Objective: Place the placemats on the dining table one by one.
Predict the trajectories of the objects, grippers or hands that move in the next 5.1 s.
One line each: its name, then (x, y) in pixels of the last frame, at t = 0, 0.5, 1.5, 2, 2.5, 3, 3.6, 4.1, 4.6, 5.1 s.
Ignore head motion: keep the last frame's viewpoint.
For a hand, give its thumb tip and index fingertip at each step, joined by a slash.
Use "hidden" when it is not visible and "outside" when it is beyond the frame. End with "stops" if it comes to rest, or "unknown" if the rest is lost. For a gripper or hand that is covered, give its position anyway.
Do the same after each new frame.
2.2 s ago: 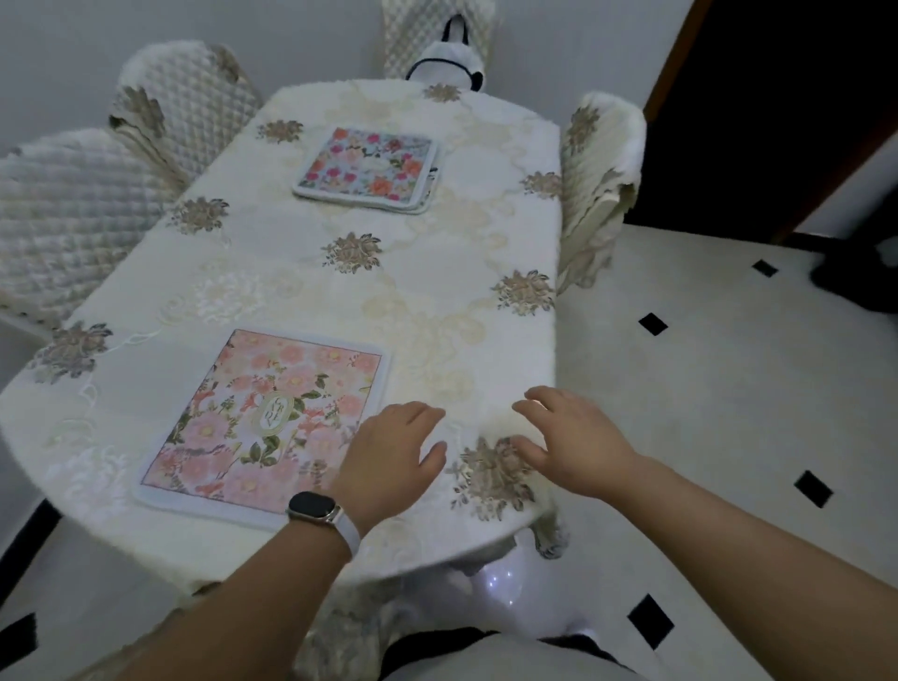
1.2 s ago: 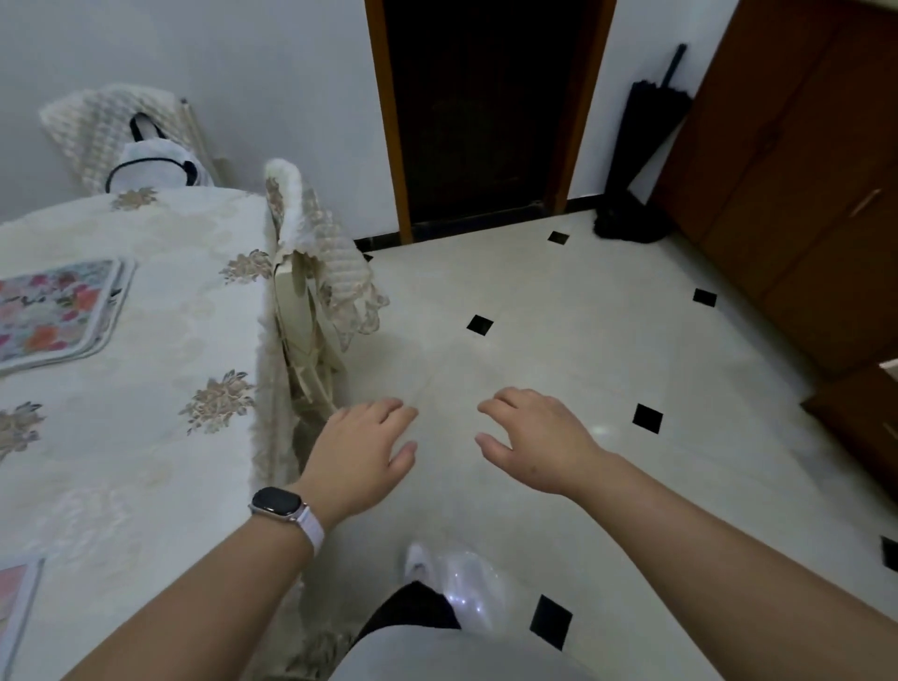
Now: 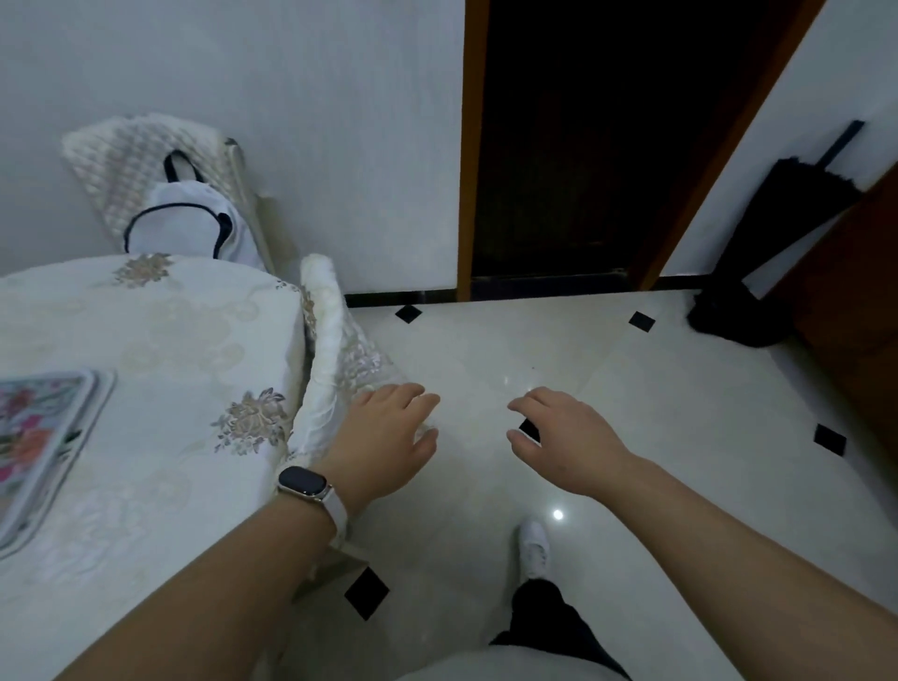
blue placemat with roses: (25, 447) (25, 447) (25, 447) (25, 447) (25, 447) outside outside (47, 442) (162, 408) (206, 404)
left hand: (431, 432)/(427, 406) (458, 313)/(442, 303) (254, 290)/(242, 292) (150, 354)/(126, 358) (47, 443)/(15, 458) outside outside (53, 481)/(36, 488) (177, 452)/(167, 452) (233, 453)/(219, 458)
right hand: (510, 428)/(509, 401) (517, 295)/(506, 284) (300, 242)/(292, 238) (210, 288)/(196, 288) (127, 334)/(109, 337) (59, 371)/(69, 368) (72, 378)/(68, 376) (123, 353)/(124, 354) (221, 334)/(218, 333) (267, 332)/(262, 332)

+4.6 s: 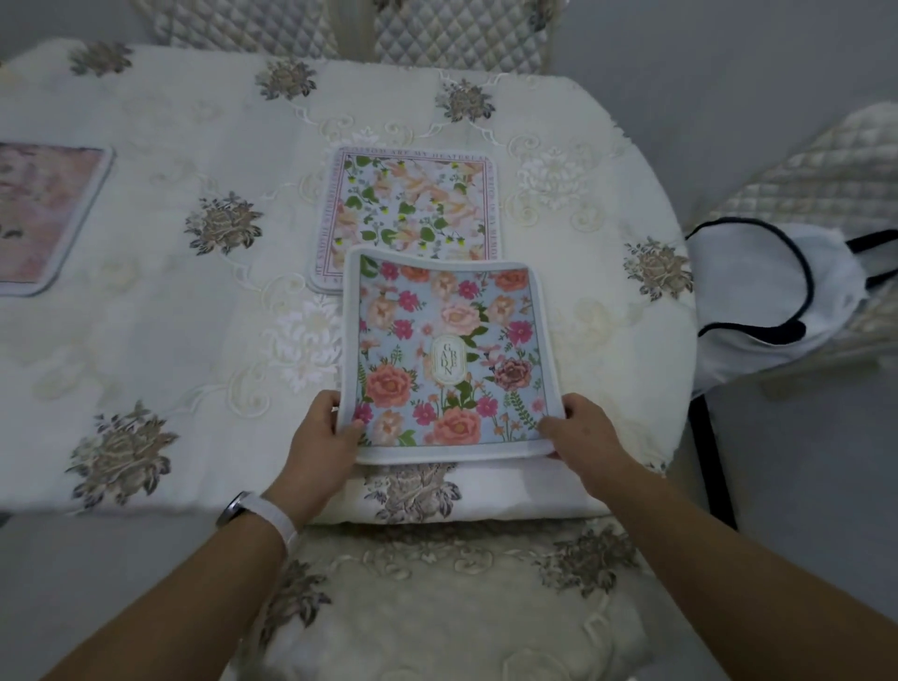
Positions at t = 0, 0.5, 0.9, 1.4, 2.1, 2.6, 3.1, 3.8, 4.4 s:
blue placemat with roses: (448, 358) (448, 410) (446, 425) (450, 410) (449, 402) stops
left hand: (358, 416)/(357, 407) (356, 478)/(353, 460) (349, 488)/(345, 482) (350, 467)/(340, 467) (408, 408)/(402, 371) (436, 334)/(433, 299) (423, 346)/(397, 304) (453, 515)/(443, 431) (406, 454)/(398, 391)
right hand: (539, 418)/(540, 412) (547, 484)/(550, 472) (549, 505)/(551, 497) (546, 486)/(551, 477) (459, 422)/(462, 388) (437, 346)/(443, 305) (485, 357)/(515, 317) (431, 499)/(452, 433) (513, 444)/(527, 393)

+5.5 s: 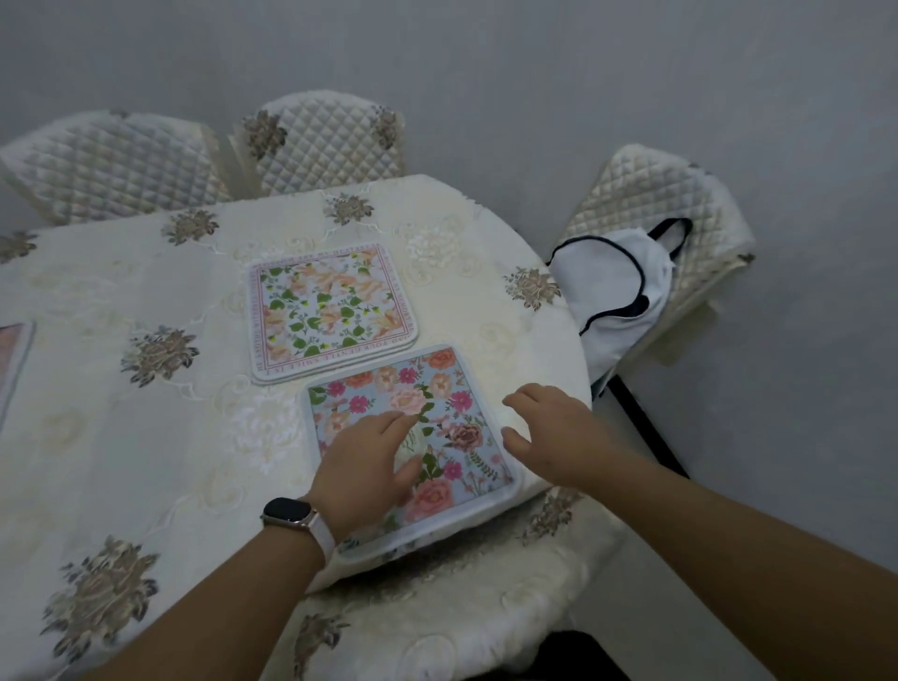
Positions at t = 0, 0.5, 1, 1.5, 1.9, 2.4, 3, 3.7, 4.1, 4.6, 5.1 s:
pink-bordered placemat with lilies: (328, 307) (328, 307) (328, 307) (328, 307) (328, 307) (328, 307) (328, 307) (333, 308) (330, 313) (367, 307) (440, 292)
left hand: (420, 455)/(411, 419) (617, 431)/(583, 402) (753, 393)/(712, 373) (667, 314)/(638, 309) (598, 249)/(574, 248) (509, 250)/(485, 246) (447, 268)/(420, 274) (363, 326)/(358, 333) (352, 334)/(355, 330) (393, 332)/(389, 335) (472, 323)/(475, 321)
right hand: (504, 427)/(504, 399) (681, 421)/(668, 402) (819, 389)/(799, 375) (727, 295)/(713, 289) (644, 235)/(632, 230) (544, 213)/(526, 208) (460, 207)/(444, 208) (369, 249)/(363, 242) (358, 251)/(352, 250) (392, 239)/(384, 240) (461, 229)/(452, 231)

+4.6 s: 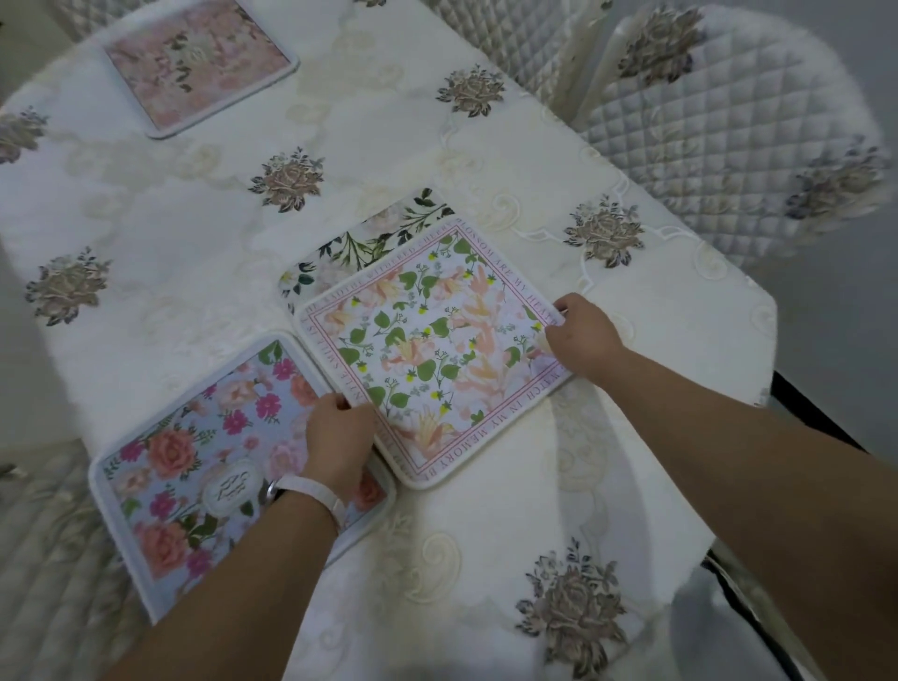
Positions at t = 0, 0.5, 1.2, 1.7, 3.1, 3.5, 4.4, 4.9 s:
pink-bordered placemat with lilies: (438, 344) (511, 433) (549, 493) (539, 481) stops
left hand: (365, 406)/(364, 401) (433, 518)/(436, 521) (472, 590)/(473, 597) (482, 570)/(464, 543) (505, 520)/(487, 453) (551, 587)/(560, 519) (523, 478)/(506, 416) (467, 651)/(459, 568)
right hand: (555, 325)/(554, 313) (642, 428)/(637, 410) (694, 494)/(683, 471) (628, 506)/(629, 461) (624, 527)/(647, 472) (528, 619)/(555, 551) (622, 495)/(655, 447) (522, 620)/(512, 558)

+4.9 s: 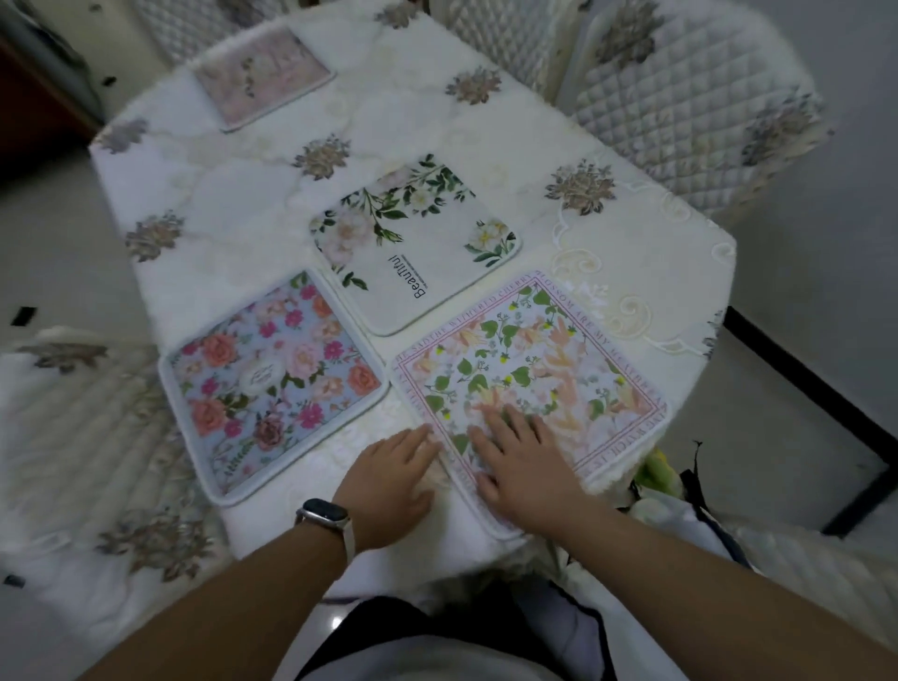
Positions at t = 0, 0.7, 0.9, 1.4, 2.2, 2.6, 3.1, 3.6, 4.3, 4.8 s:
left hand: (432, 490)/(435, 439) outside outside outside outside outside outside outside outside outside
right hand: (482, 476)/(482, 438) (7, 542)/(44, 495) outside outside outside outside outside outside outside outside

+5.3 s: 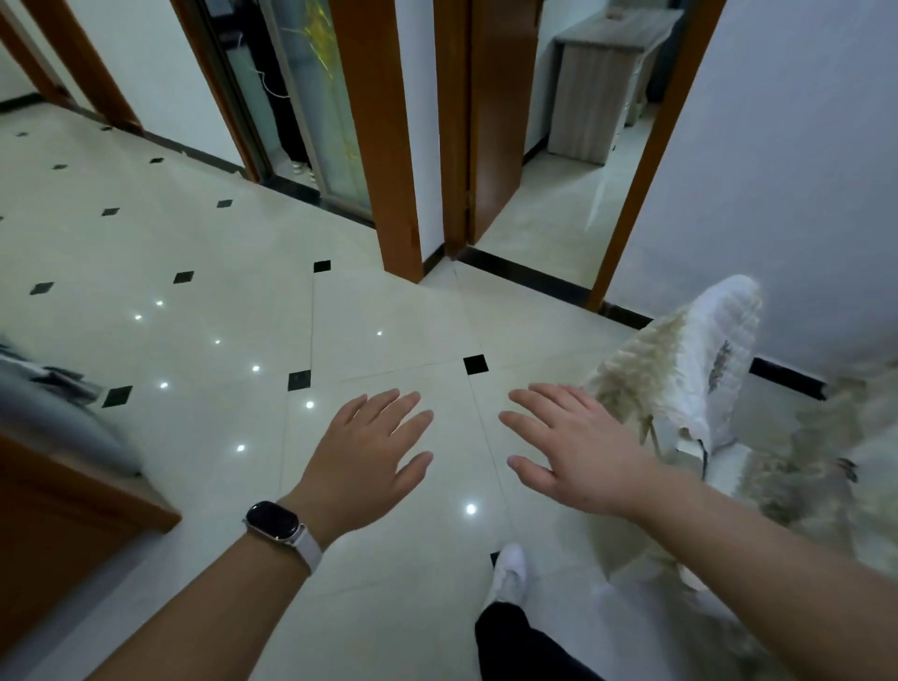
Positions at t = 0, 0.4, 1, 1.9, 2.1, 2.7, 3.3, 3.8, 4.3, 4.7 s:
left hand: (423, 456)/(421, 419) (472, 304)/(469, 287) (534, 225)/(538, 213) (634, 148)/(643, 148) (673, 136)/(679, 137) (823, 129)/(831, 132) outside outside outside outside
right hand: (514, 458)/(510, 418) (539, 308)/(534, 289) (585, 238)/(587, 230) (678, 165)/(693, 167) (709, 153)/(722, 155) (870, 153)/(888, 162) outside outside outside outside

